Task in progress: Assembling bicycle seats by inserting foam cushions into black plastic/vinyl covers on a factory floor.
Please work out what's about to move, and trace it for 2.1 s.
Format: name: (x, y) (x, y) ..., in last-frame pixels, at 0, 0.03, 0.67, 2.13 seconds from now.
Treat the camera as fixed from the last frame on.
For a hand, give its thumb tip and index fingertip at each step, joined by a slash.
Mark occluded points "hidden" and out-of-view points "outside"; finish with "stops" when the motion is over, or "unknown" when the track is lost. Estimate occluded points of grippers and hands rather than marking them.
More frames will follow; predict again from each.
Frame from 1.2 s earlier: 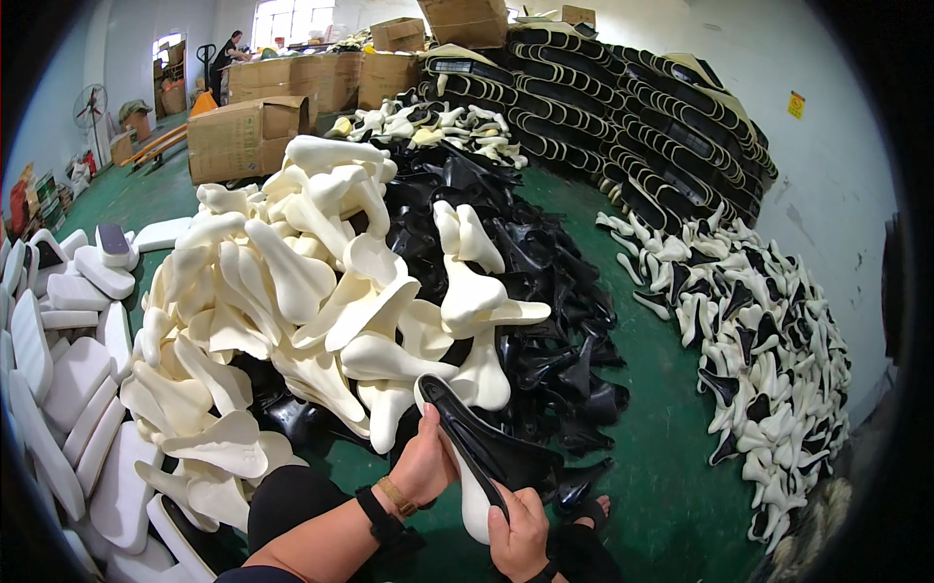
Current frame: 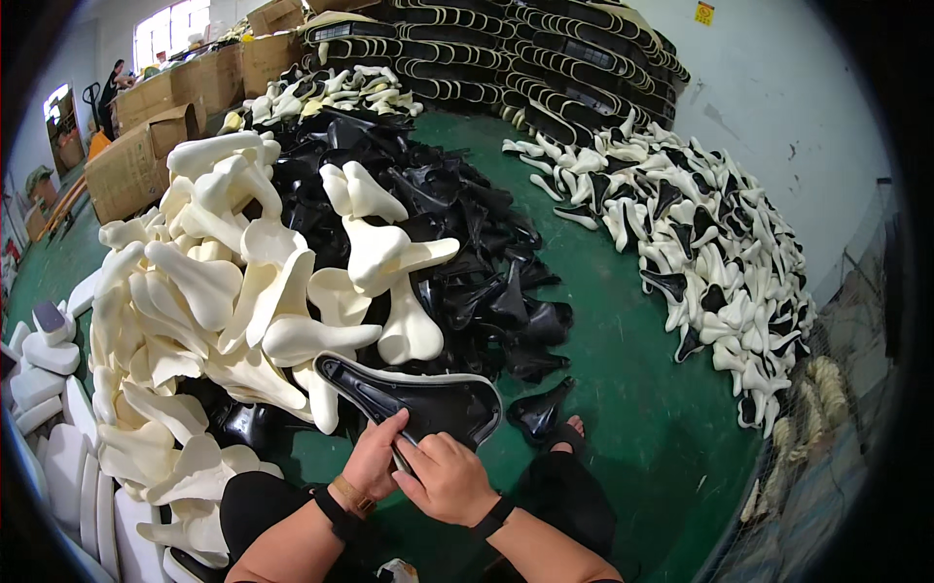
black bicycle seat shell with white foam cushion: (420, 404) (418, 401) (416, 416) (797, 250)
left hand: (400, 411)/(418, 414) (399, 409)/(416, 412) (384, 399)/(407, 404) (313, 363)/(308, 345)
right hand: (405, 469)/(403, 445) (406, 468)/(403, 445) (464, 435)/(484, 386) (787, 357)/(774, 346)

